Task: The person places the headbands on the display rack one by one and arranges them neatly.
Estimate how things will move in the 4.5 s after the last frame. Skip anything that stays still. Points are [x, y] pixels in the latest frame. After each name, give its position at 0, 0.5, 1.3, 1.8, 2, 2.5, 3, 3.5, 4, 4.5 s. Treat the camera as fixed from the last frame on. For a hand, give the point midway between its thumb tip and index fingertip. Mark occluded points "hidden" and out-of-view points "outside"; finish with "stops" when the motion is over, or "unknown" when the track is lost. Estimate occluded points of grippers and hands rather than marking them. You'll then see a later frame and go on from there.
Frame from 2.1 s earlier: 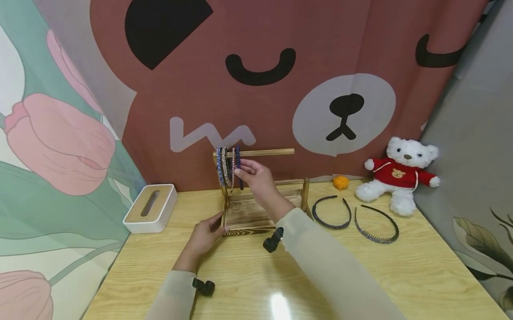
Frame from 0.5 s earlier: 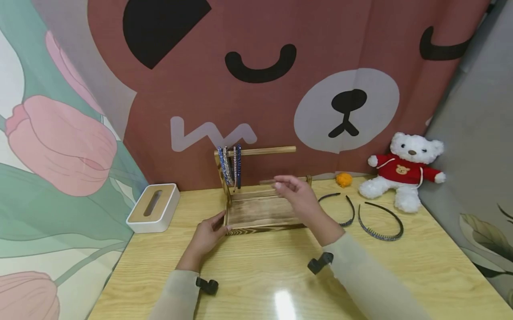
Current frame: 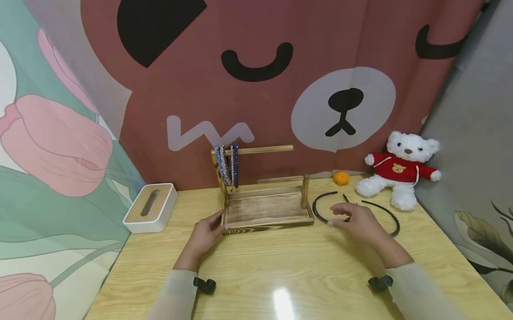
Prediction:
navy toothed headband: [329, 208] [330, 211] [330, 209] [335, 191] [335, 189] [340, 186] [339, 170] [328, 153] [314, 146] [283, 145]
right hand: [331, 214] [339, 221] [340, 222] [345, 200] [347, 194] [350, 186] [348, 171] [338, 156] [322, 146] [287, 145]

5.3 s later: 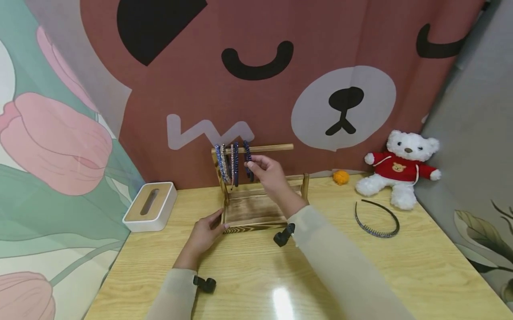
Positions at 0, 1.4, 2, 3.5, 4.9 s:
sparkly blue rhinestone headband: [378, 221] [378, 221] [378, 221] [350, 227] [348, 202]
right hand: [249, 161] [254, 170] [325, 209] [349, 246] [350, 203]

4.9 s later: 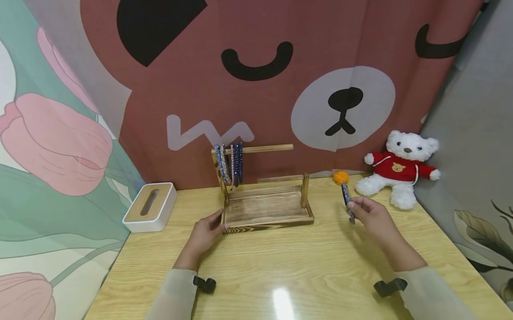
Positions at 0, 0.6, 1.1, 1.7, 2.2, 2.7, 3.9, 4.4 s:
sparkly blue rhinestone headband: [348, 202] [345, 176] [342, 152] [325, 148] [297, 146] [268, 152] [246, 161] [245, 161]
right hand: [350, 203] [353, 171] [351, 147] [334, 143] [306, 142] [273, 149] [249, 157] [252, 155]

